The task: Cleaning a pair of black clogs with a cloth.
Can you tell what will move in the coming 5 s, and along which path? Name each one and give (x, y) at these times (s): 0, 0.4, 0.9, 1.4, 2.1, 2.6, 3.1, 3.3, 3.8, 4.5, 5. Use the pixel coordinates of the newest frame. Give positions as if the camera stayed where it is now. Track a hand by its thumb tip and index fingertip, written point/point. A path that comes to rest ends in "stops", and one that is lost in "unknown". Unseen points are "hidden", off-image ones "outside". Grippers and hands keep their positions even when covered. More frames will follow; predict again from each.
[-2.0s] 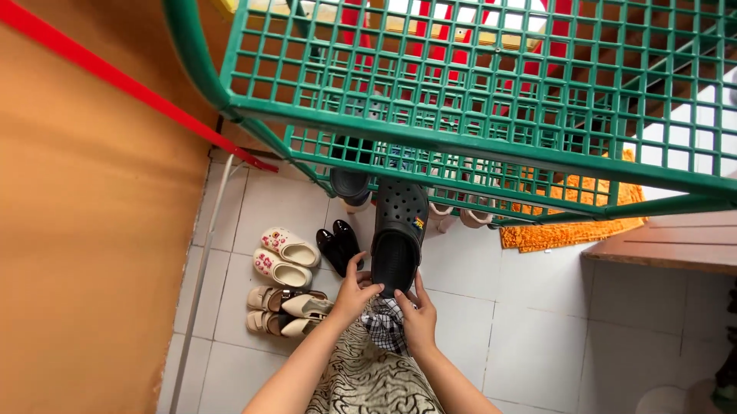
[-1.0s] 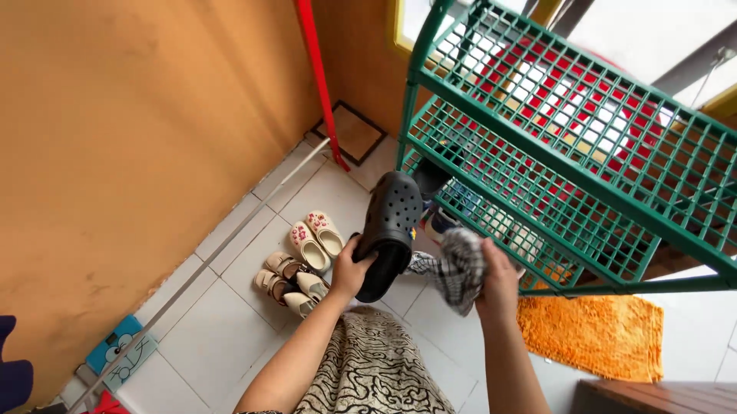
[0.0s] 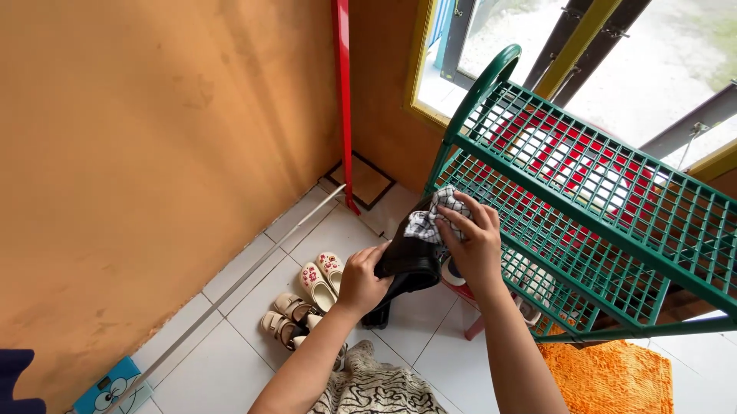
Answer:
black clog with yellow charm: (410, 253) (429, 224) (415, 248) (439, 242) (449, 238) (425, 246) (428, 257) (424, 257) (418, 240) (426, 257) (432, 263)
black and white checkered cloth: (440, 216) (413, 240) (437, 212) (426, 229) (431, 246) (469, 242) (439, 242) (433, 241) (472, 210) (473, 206) (475, 203)
left hand: (394, 272)/(391, 242) (393, 263)/(393, 231) (389, 271)/(395, 236) (403, 272)/(409, 240) (409, 270)/(419, 240) (409, 262)/(405, 238) (414, 269)/(409, 246) (410, 270)/(411, 245) (404, 257)/(399, 227) (405, 260)/(405, 234) (411, 266)/(411, 242)
right hand: (439, 220)/(440, 208) (410, 256)/(407, 243) (440, 219)/(439, 201) (432, 249)/(424, 239) (442, 266)/(429, 255) (459, 258)/(469, 239) (441, 256)/(444, 240) (448, 247)/(432, 237) (480, 211)/(478, 197) (487, 209)/(480, 194) (490, 210)/(477, 196)

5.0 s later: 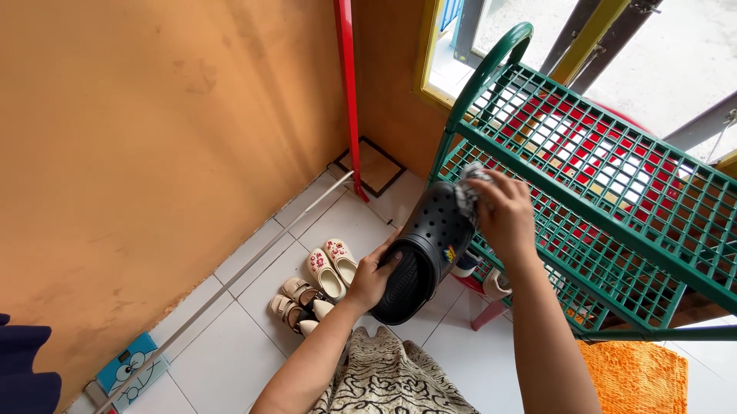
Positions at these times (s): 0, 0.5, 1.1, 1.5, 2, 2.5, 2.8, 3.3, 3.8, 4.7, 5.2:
black clog with yellow charm: (424, 251) (422, 251) (420, 251) (416, 249) (404, 243) (388, 238) (384, 235) (399, 237) (377, 228) (337, 221) (360, 226)
black and white checkered cloth: (470, 190) (478, 193) (476, 200) (460, 203) (448, 231) (420, 244) (423, 246) (442, 199) (406, 242) (380, 262) (360, 264)
left hand: (402, 253)/(403, 228) (402, 254)/(403, 230) (404, 251)/(404, 229) (400, 245)/(402, 245) (391, 247)/(393, 249) (378, 239)/(378, 242) (374, 239)/(374, 242) (391, 243)/(390, 247) (372, 232)/(374, 238) (348, 233)/(333, 232) (321, 228)/(361, 227)
right hand: (485, 197)/(472, 183) (487, 197)/(479, 180) (483, 202)/(474, 182) (465, 209)/(458, 192) (448, 234)/(448, 215) (423, 259)/(412, 242) (428, 259)/(412, 244) (444, 209)/(438, 187) (408, 257)/(399, 236) (377, 276)/(382, 243) (368, 287)/(360, 266)

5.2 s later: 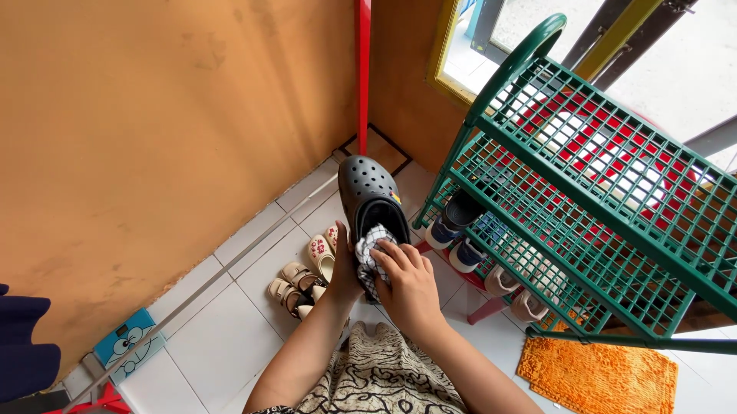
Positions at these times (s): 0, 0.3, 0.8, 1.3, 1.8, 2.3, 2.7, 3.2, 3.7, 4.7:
black clog with yellow charm: (373, 213) (392, 215) (386, 217) (370, 211) (387, 218) (375, 217) (361, 217) (366, 217) (357, 217) (369, 230)
black and white checkered cloth: (372, 252) (403, 227) (389, 235) (374, 243) (381, 238) (387, 233) (375, 273) (381, 273) (387, 273) (372, 182)
left hand: (334, 213)/(374, 214) (367, 216)/(401, 222) (357, 224)/(386, 223) (345, 220)/(374, 221) (358, 224)/(390, 226) (351, 226)/(379, 226) (337, 230)/(369, 222) (351, 237)/(365, 221) (344, 223)/(350, 202) (384, 245)/(359, 206)
right hand: (379, 275)/(373, 254) (397, 252)/(397, 232) (388, 252)/(384, 236) (386, 265)/(370, 247) (392, 246)/(394, 239) (386, 271)/(387, 248) (398, 297)/(376, 276) (388, 261)/(384, 245) (402, 283)/(379, 259) (389, 206)/(370, 175)

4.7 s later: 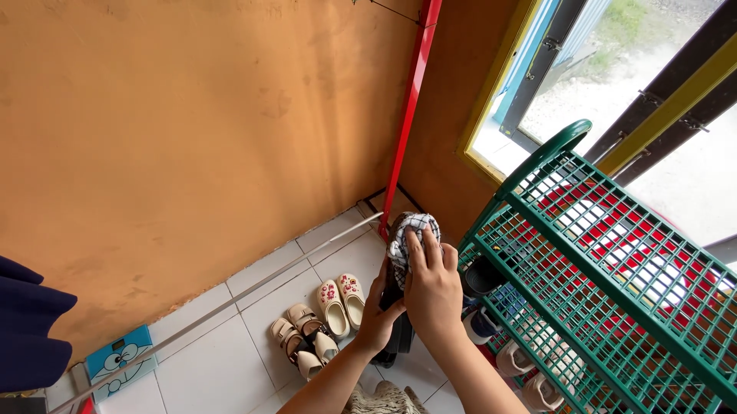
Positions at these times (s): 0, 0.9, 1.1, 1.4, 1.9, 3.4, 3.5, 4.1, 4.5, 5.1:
black clog with yellow charm: (395, 282) (373, 252) (365, 253) (362, 254) (392, 248) (441, 276) (445, 279) (425, 262) (437, 263) (422, 241)
black and white checkered cloth: (411, 239) (386, 301) (390, 312) (387, 320) (393, 294) hidden hidden (408, 310) hidden hidden
left hand: (407, 299)/(389, 258) (363, 266)/(368, 249) (351, 254)/(372, 249) (347, 255)/(355, 247) (380, 261)/(382, 251) (410, 275)/(437, 274) (415, 278)/(442, 278) (394, 256)/(425, 252) (407, 261)/(430, 256) (395, 241)/(421, 234)
right hand: (422, 263)/(412, 232) (376, 318)/(369, 298) (378, 334)/(368, 311) (401, 345)/(376, 325) (393, 322)/(380, 300) (427, 307)/(432, 313) (422, 303)/(426, 300) (410, 318)/(412, 291) (422, 304)/(423, 297) (414, 310)/(415, 270)

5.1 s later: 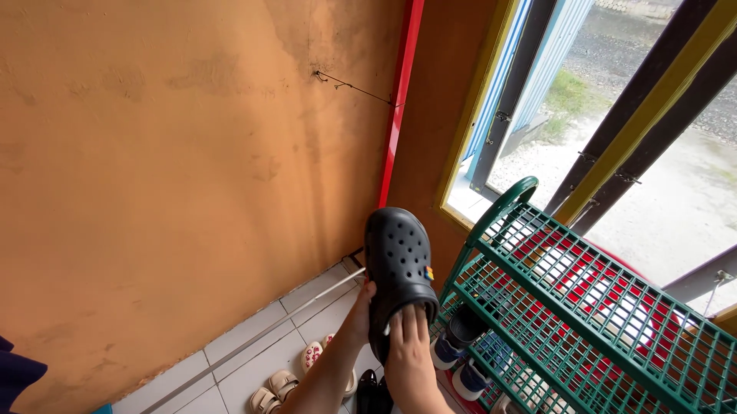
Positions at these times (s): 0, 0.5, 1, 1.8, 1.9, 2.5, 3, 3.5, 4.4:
black clog with yellow charm: (400, 282) (403, 283) (413, 301) (381, 279) (380, 279) (380, 287) (401, 292) (379, 283) (401, 305)
black and white checkered cloth: hidden (389, 328) (388, 329) (388, 330) (388, 335) (451, 330) (437, 336) (405, 343) (445, 286)
left hand: (374, 283)/(399, 276) (375, 280)/(401, 273) (390, 293)/(406, 290) (362, 277)/(385, 270) (361, 278)/(381, 267) (352, 281)/(384, 283) (356, 284)/(387, 278) (368, 288)/(365, 276) (381, 315)/(386, 302)
right hand: (396, 349)/(395, 309) (401, 336)/(393, 307) (405, 339)/(405, 342) (399, 355)/(386, 322) (403, 360)/(385, 327) (464, 348)/(444, 309) (439, 330)/(444, 304) (410, 352)/(411, 325) (449, 308)/(445, 276)

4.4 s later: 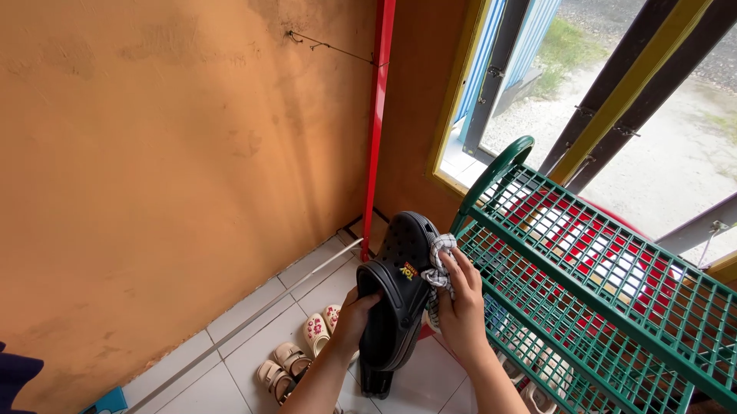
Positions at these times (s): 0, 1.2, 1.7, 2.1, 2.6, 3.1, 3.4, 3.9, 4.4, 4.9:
black clog with yellow charm: (397, 287) (409, 290) (388, 276) (408, 288) (414, 308) (422, 318) (423, 310) (426, 311) (442, 347) (456, 370)
black and white checkered cloth: (440, 267) (457, 259) (423, 327) (444, 283) (440, 264) (458, 271) (472, 308) (445, 377) outside outside
left hand: (377, 300)/(382, 286) (395, 294)/(386, 267) (371, 284)/(361, 260) (395, 311)/(390, 288) (385, 323)/(401, 306) (393, 329)/(408, 311) (402, 320)/(408, 300) (410, 320)/(404, 300) (427, 351)/(422, 332) outside/(436, 351)
right hand: (446, 289)/(439, 256) (467, 286)/(458, 251) (433, 341)/(424, 310) (454, 314)/(431, 294) (455, 281)/(433, 274) (472, 291)/(456, 279) (485, 330)/(474, 303) (435, 358)/(444, 373) (437, 395)/(450, 377) outside/(450, 405)

